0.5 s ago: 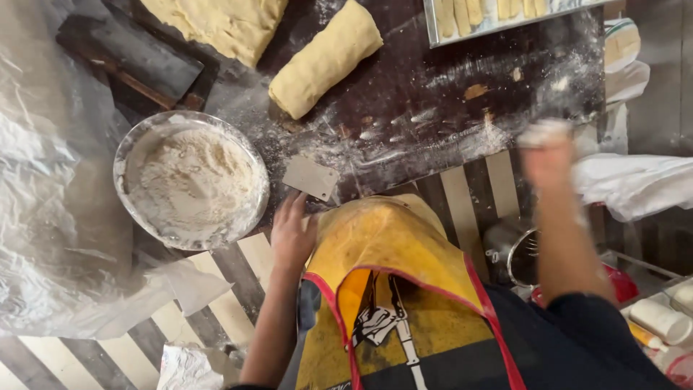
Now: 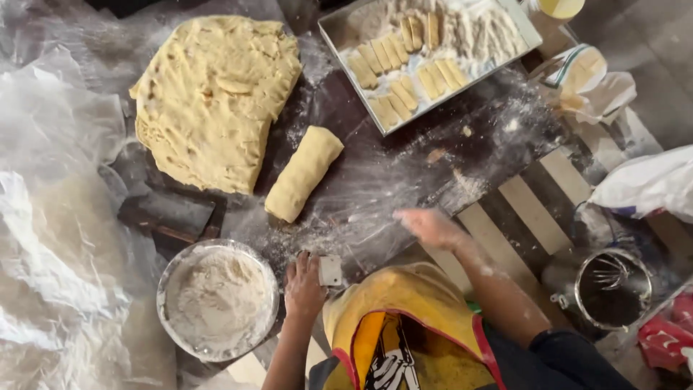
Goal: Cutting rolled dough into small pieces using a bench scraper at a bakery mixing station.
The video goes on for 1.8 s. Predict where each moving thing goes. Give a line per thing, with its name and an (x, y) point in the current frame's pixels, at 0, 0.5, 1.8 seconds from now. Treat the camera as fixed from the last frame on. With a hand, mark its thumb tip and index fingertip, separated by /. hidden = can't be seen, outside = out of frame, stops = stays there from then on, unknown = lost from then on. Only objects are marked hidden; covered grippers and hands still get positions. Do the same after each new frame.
white plastic bench scraper: (325, 271) (329, 262) (165, 184)
rolled dough log: (303, 173) (303, 173) (338, 204)
left hand: (322, 284)/(315, 250) (314, 267)/(307, 257) (355, 240)/(342, 214)
right hand: (408, 222)/(401, 217) (448, 203)/(448, 191) (381, 224)/(360, 205)

